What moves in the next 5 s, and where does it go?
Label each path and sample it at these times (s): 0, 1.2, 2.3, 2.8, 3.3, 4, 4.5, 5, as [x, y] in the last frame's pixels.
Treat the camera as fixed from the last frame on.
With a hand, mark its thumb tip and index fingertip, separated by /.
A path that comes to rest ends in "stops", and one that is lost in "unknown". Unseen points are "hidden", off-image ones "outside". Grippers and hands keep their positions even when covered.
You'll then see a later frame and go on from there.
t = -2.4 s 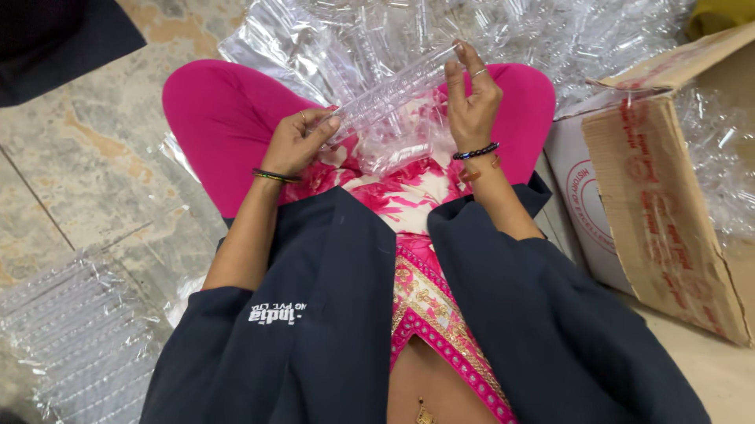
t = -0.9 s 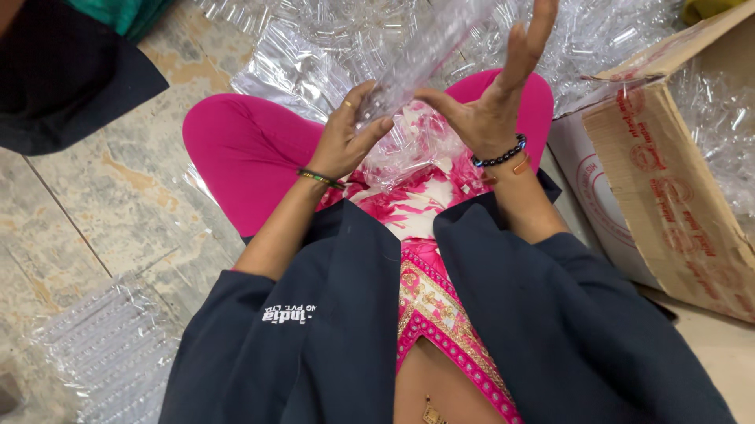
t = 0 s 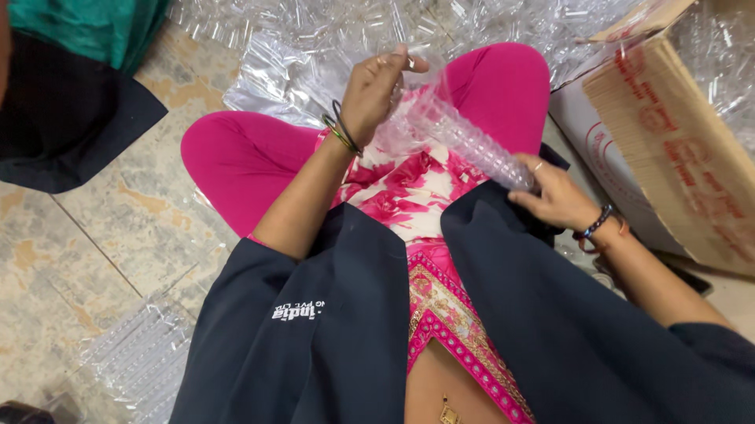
left hand: [402, 60]/[421, 79] [435, 196]/[445, 196] [377, 33]/[374, 28] outside unknown
right hand: [513, 198]/[517, 161] outside/[564, 27] [531, 47]/[513, 57] [466, 22]/outside outside [448, 11]/outside [454, 12]/outside [461, 29]/outside

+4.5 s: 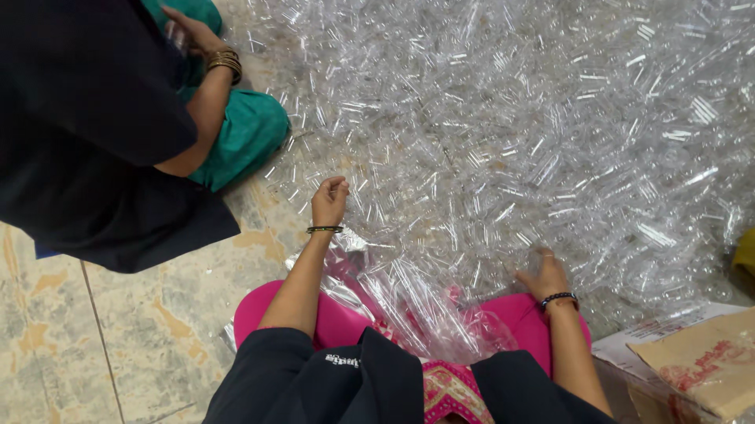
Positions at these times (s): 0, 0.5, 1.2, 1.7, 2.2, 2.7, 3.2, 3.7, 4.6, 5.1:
small clear plastic cup: hidden hidden hidden hidden [340, 198] [508, 332] hidden hidden hidden hidden
small clear plastic cup: hidden hidden hidden hidden hidden hidden hidden [239, 258] [277, 222] [349, 244]
left hand: [348, 174]/[346, 170] [340, 171]/[326, 161] [317, 74]/[308, 74] [409, 191]/[406, 159] [360, 200]/[342, 177] [498, 348]/[507, 311] [484, 337]/[480, 288] [253, 252]/[238, 237] [284, 214]/[277, 200] [355, 257]/[350, 226]
right hand: [508, 267]/[534, 241] [512, 286]/[522, 258] [519, 277]/[541, 261] [543, 279]/[552, 264] outside [522, 350]/[531, 322] [577, 376]/[587, 363] [526, 294]/[543, 281] [347, 243]/[349, 230] [374, 281]/[388, 254]

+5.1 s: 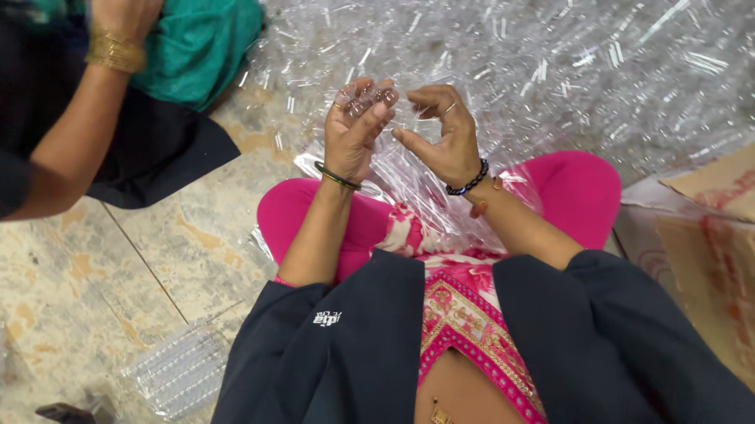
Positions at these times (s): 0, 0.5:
small clear plastic cup: [368, 100] [438, 106]
left hand: [377, 111]/[366, 80] [467, 109]/[454, 83]
right hand: [402, 132]/[414, 97] [614, 133]/[659, 109]

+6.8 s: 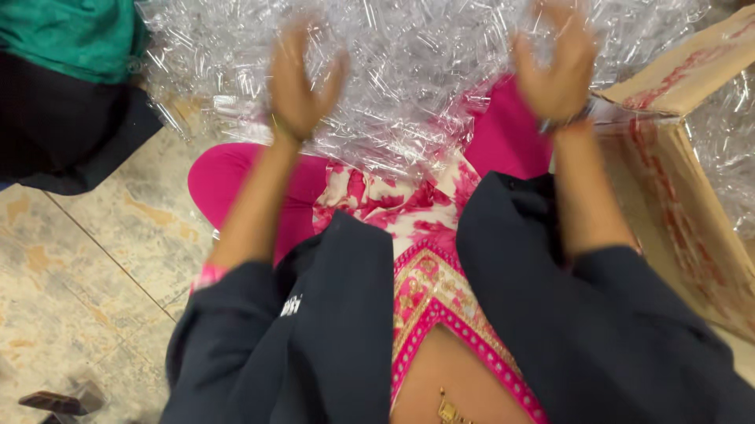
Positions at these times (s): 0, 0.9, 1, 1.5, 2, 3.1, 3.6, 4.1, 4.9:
bunch of clear plastic sleeves: [383, 139] [370, 182] [371, 203] [387, 257] stops
short stack of clear plastic cups: hidden hidden hidden hidden [383, 129] [336, 181] [350, 181] [385, 175] [379, 182]
small clear plastic cup: hidden hidden hidden hidden hidden hidden hidden [422, 171] [402, 186]
left hand: [344, 65]/[324, 23] [407, 207]/[420, 197] [409, 235]/[423, 227] [387, 96]/[401, 70] [397, 150]/[387, 104] [320, 160]/[329, 168] [352, 168]/[362, 156] [405, 181]/[398, 148] [328, 158]/[358, 162]
right hand: [519, 33]/[528, 8] [503, 101]/[510, 86] [496, 121]/[509, 100] [488, 109]/[478, 91] [436, 153]/[454, 116] [430, 141]/[419, 130] [420, 124]/[426, 96] [420, 190]/[425, 151] [399, 199]/[403, 170]

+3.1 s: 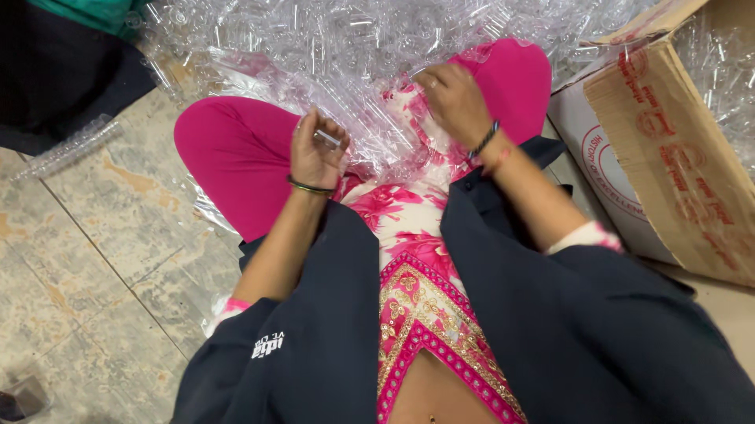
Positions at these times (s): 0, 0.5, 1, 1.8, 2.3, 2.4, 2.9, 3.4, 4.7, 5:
short stack of clear plastic cups: [327, 138] [341, 132] [377, 113] [370, 127] [389, 134] [358, 125] [336, 127] [379, 106] [329, 111] [340, 89]
small clear plastic cup: hidden hidden [415, 106] [394, 132] hidden hidden hidden hidden hidden hidden
small clear plastic cup: hidden hidden hidden hidden hidden hidden [410, 59] [409, 99] hidden hidden
left hand: [311, 114]/[320, 123] [343, 114]/[354, 108] [397, 117]/[391, 86] [319, 98]/[350, 105] [397, 152]/[392, 98] [383, 127]/[361, 87] [344, 117]/[326, 98] [403, 116]/[392, 88] [351, 102]/[338, 95] [368, 83]/[350, 65]
right hand: [423, 92]/[412, 76] [413, 80]/[419, 50] [413, 125]/[418, 87] [391, 145]/[396, 116] [391, 149]/[403, 93] [382, 106]/[389, 41] [405, 73]/[412, 64] [418, 103]/[418, 78] [404, 78]/[410, 48] [395, 111]/[394, 66]

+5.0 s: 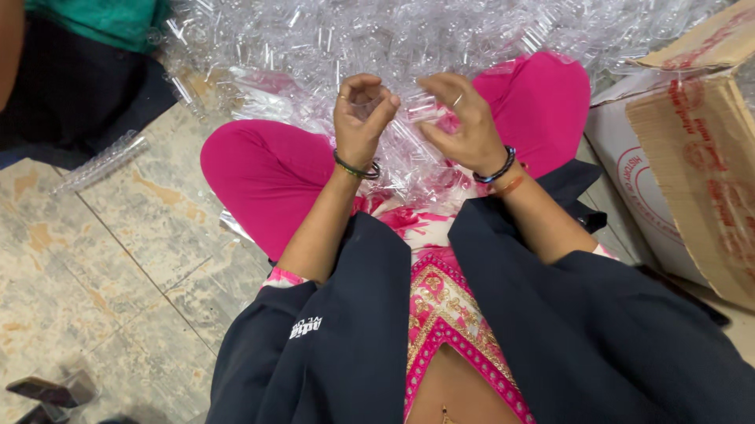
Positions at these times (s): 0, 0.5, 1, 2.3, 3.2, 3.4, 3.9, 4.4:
short stack of clear plastic cups: [367, 104] [368, 112] [413, 153] [428, 97] [435, 143] [365, 118] [409, 121] [413, 148]
small clear plastic cup: hidden hidden hidden hidden hidden [491, 95] [443, 125] hidden
left hand: [395, 98]/[377, 79] [393, 112]/[374, 90] [428, 168]/[419, 110] [444, 99]/[409, 56] [439, 163]/[444, 130] [383, 111]/[344, 73] [433, 130]/[388, 58] [437, 165]/[428, 102]
right hand: [423, 127]/[424, 85] [426, 137]/[425, 93] [419, 163]/[419, 129] [452, 124]/[479, 97] [444, 149]/[469, 113] [472, 116]/[503, 81] [467, 132]/[441, 120] [467, 132]/[462, 105]

